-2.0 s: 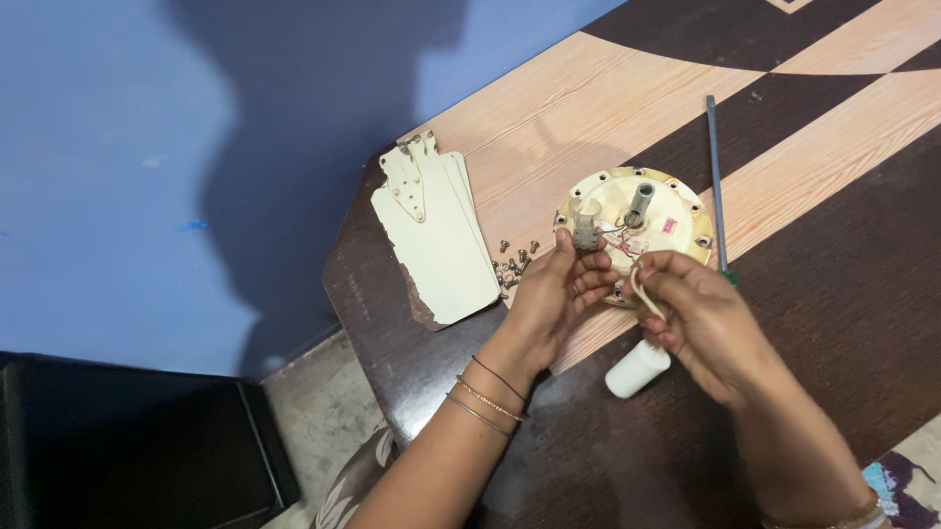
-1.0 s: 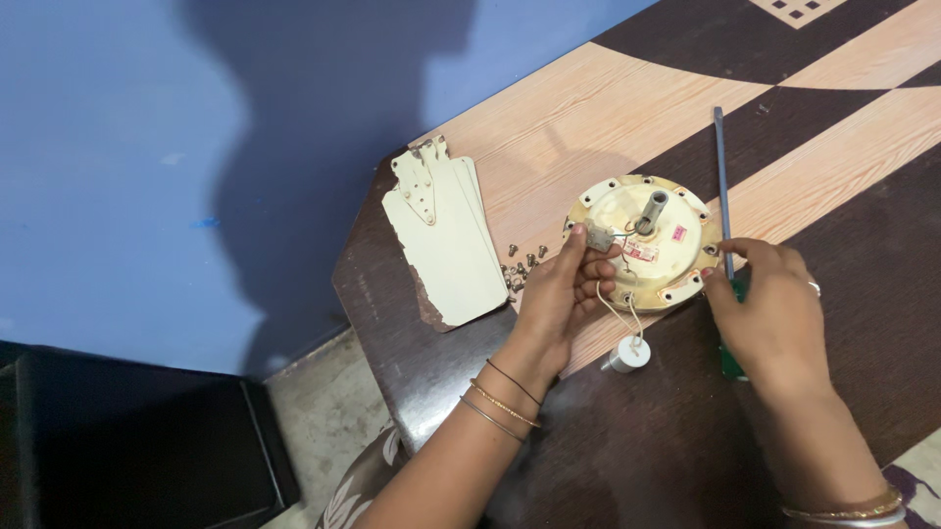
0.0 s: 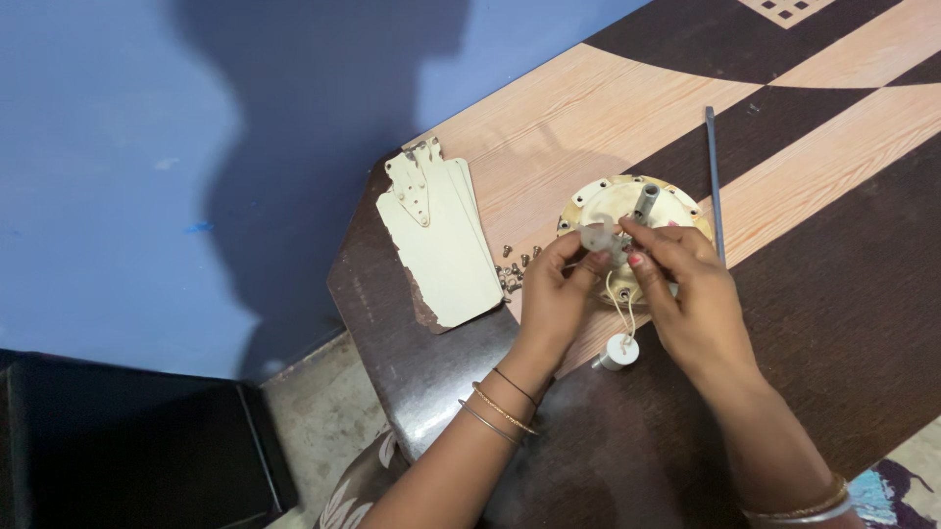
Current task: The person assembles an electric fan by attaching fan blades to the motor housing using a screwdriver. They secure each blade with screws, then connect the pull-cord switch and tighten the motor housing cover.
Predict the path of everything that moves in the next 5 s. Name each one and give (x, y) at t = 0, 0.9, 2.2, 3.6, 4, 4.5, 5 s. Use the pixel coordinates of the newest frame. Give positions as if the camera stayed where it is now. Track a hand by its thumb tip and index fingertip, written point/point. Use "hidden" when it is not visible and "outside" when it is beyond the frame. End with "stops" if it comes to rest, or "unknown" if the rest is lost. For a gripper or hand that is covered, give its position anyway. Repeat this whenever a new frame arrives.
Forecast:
translucent plastic wire connector with ring: (606, 240) (634, 259) (626, 246) (636, 249) (639, 248) (639, 246) (635, 253)
left hand: (604, 254)/(609, 236) (625, 264)/(618, 224) (609, 254)/(602, 219) (609, 256)/(612, 242) (615, 259)/(613, 238) (612, 256)/(618, 242) (609, 257)/(614, 247)
right hand: (631, 263)/(624, 226) (636, 272)/(638, 226) (639, 260)/(645, 234) (647, 255)/(666, 225) (649, 256)/(659, 227) stops

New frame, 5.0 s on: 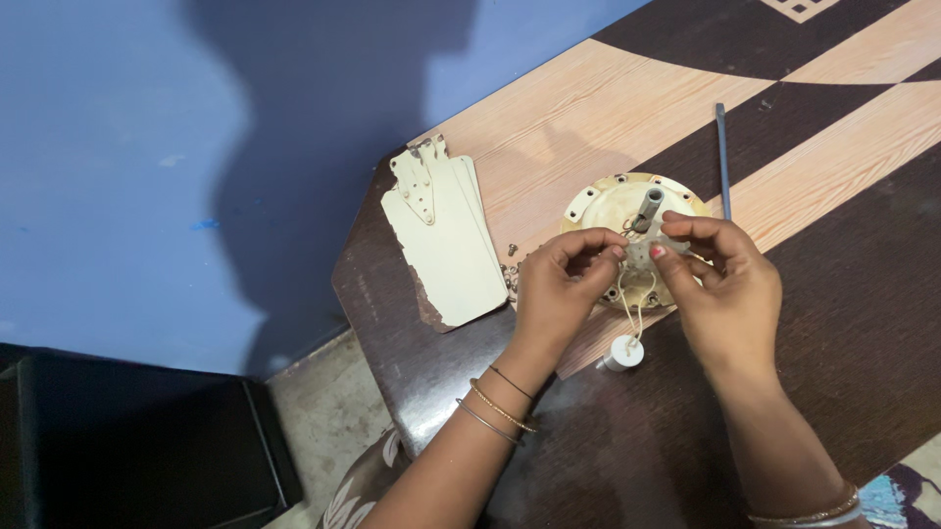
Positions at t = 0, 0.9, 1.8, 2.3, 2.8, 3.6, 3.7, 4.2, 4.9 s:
cream round fan motor housing: (638, 241) (638, 241) (638, 241) (638, 241) (638, 241) (647, 242) (650, 242) (685, 232) (654, 225)
translucent plastic wire connector with ring: (644, 251) (634, 250) (578, 230) (578, 225) (577, 233) (574, 234) (578, 240) (595, 261) hidden
left hand: (618, 255)/(623, 244) (607, 248)/(611, 233) (573, 229)/(594, 226) (566, 226)/(592, 228) (560, 235)/(579, 221) (544, 228)/(567, 217) (571, 231)/(575, 219) (578, 243)/(599, 231) (606, 249)/(584, 192)
right hand: (657, 253)/(668, 228) (652, 252)/(656, 233) (664, 251)/(668, 227) (708, 256)/(716, 231) (715, 291)/(723, 271) (699, 247)/(700, 249) (689, 246)/(702, 249) (671, 253)/(763, 204) (626, 264)/(707, 194)

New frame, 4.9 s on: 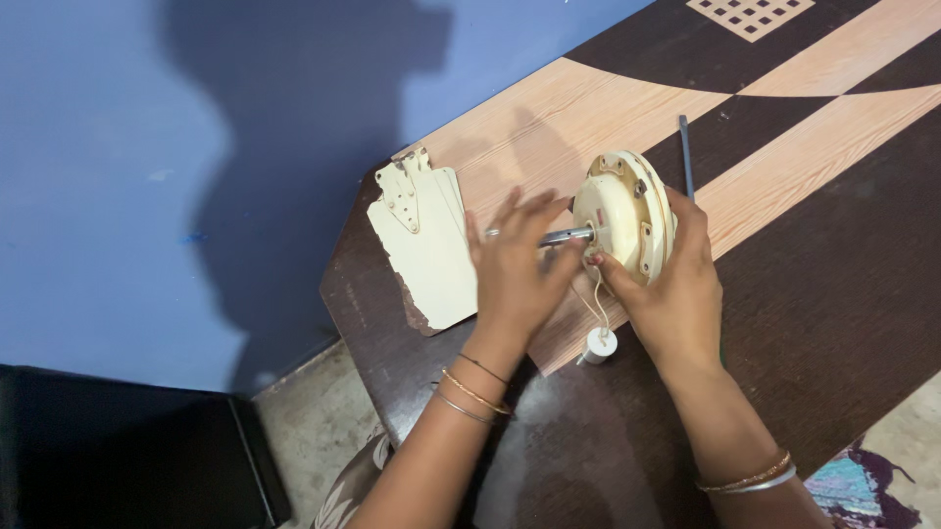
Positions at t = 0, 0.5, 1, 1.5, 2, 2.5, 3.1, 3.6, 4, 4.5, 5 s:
long green-handled screwdriver: (687, 165) (687, 165) (703, 258) outside outside outside outside hidden hidden outside outside
left hand: (584, 249)/(561, 196) (654, 262)/(619, 153) (656, 280)/(607, 151) (675, 283)/(630, 151) (666, 269)/(609, 147) (669, 252)/(587, 147) (677, 245)/(588, 143) (674, 243)/(580, 145) (665, 246)/(586, 158) (594, 246)/(593, 225) (658, 260)/(677, 215)
right hand: (602, 262)/(671, 194) (625, 284)/(655, 204) (673, 303)/(682, 264) (833, 215)/(851, 178) outside outside outside (922, 172)/(922, 181) (801, 165)/(796, 192) (830, 182)/(834, 199) (858, 207)/(863, 212)

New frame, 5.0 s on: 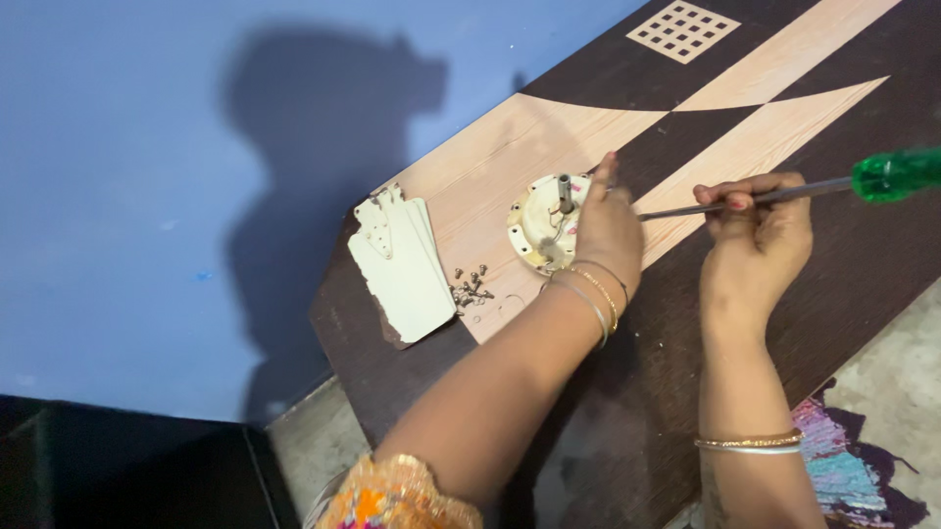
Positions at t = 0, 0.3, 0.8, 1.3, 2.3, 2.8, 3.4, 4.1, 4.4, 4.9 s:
cream round fan motor housing: (565, 223) (570, 224) (551, 214) (538, 210) (540, 215) (539, 226) (551, 219) (554, 215) (554, 213) (544, 205)
long green-handled screwdriver: (816, 188) (822, 192) (814, 184) (775, 175) (722, 181) (731, 169) (704, 187) (596, 150) (625, 214) (602, 252)
left hand: (605, 252)/(618, 212) (568, 232)/(565, 212) (515, 213)/(516, 204) (500, 239)/(503, 227) (505, 242)/(504, 236) (542, 283)/(519, 159) (590, 247)/(511, 162) (581, 239)/(514, 172) (590, 238)/(515, 167) (579, 223)/(508, 160)
right hand: (738, 186)/(740, 190) (734, 189)/(736, 195) (757, 162)/(760, 172) (721, 156)/(724, 172) (635, 178)/(651, 177) (652, 163)/(664, 173) (615, 182)/(614, 199) (561, 214)/(541, 192) (578, 207)/(560, 214) (544, 234)/(542, 223)

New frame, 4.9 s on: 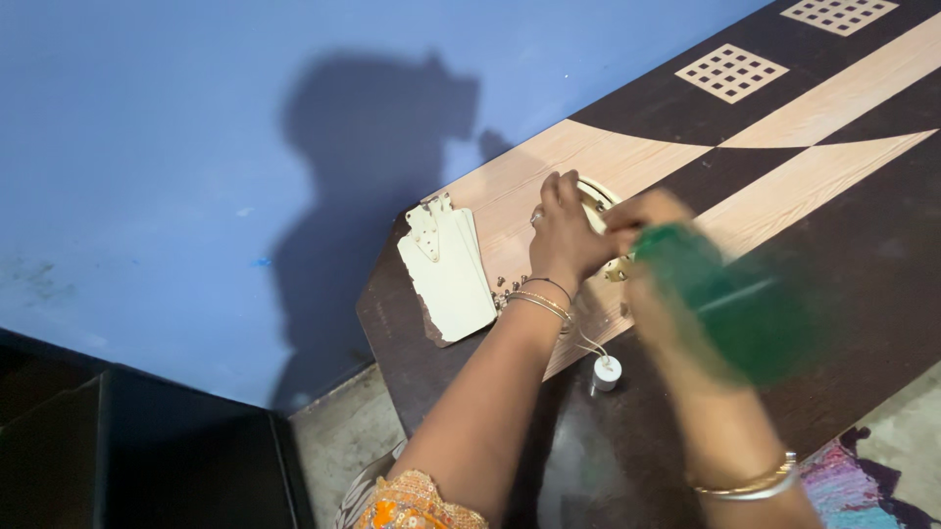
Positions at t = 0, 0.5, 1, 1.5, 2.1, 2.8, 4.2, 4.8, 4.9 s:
cream round fan motor housing: (598, 222) (592, 217) (610, 211) (596, 223) (570, 221) (591, 242) (603, 242) (609, 229) (610, 233)
long green-handled screwdriver: (676, 264) (852, 193) (862, 188) (882, 193) (824, 196) (785, 201) (636, 45) (476, 247) (443, 264)
translucent plastic wire connector with ring: hidden hidden (598, 280) (572, 290) (563, 293) hidden hidden hidden hidden
left hand: (632, 243)/(567, 175) (631, 224)/(555, 167) (623, 250)/(581, 142) (600, 266)/(579, 157) (577, 260)/(530, 164) (604, 269)/(559, 168) (642, 266)/(599, 187) (616, 219)/(600, 174) (647, 250)/(602, 181)
right hand: (619, 242)/(619, 231) (816, 169)/(811, 192) (760, 184)/(760, 202) (794, 177)/(795, 194) (705, 195)/(708, 205) (670, 192)/(678, 213) (622, 95)/(613, 97) (555, 227)/(540, 220) (530, 238)/(513, 233)

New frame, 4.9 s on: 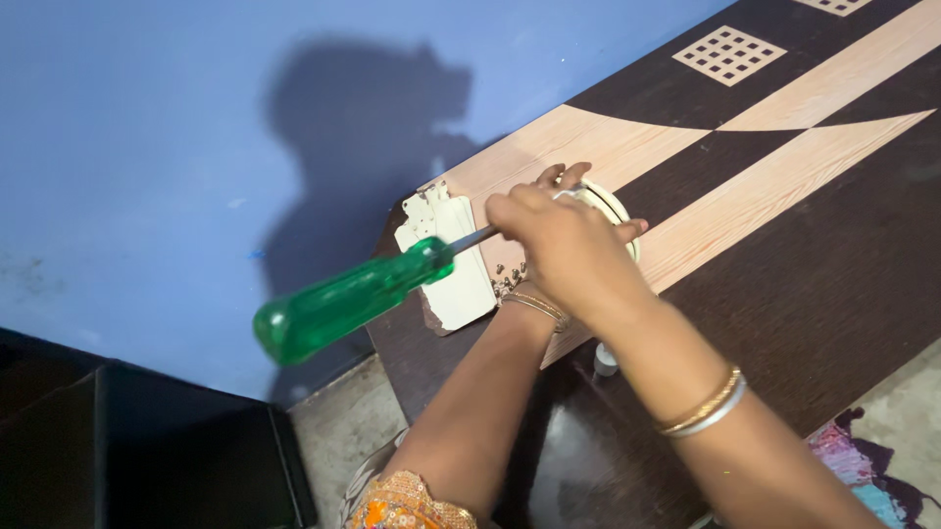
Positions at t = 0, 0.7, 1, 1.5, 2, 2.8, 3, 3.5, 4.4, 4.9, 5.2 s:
cream round fan motor housing: (606, 223) (600, 236) (596, 232) (589, 224) (592, 231) (586, 221) (579, 219) (585, 216) (566, 204) stops
long green-handled screwdriver: (434, 257) (677, 38) (454, 112) (395, 278) (674, 45) (728, 63) (713, 93) (565, 131) (802, 61) (822, 170) (827, 170)
left hand: (643, 240)/(597, 171) (641, 246)/(586, 178) (648, 247)/(589, 170) (621, 229)/(573, 200) (633, 245)/(557, 170) (629, 224)/(549, 166) (616, 213)/(535, 164) (604, 213)/(563, 158) (598, 203)/(525, 140) (576, 183)/(518, 156) (573, 185)/(515, 156)
right hand: (523, 229)/(505, 225) (645, 64)/(637, 76) (553, 164)/(532, 153) (493, 241)/(471, 236) (642, 50)/(637, 73) (655, 107)/(652, 123) (632, 142)/(622, 150) (594, 182)/(559, 152) (716, 103)/(710, 116) (713, 178)/(708, 196) (705, 180)/(704, 200)

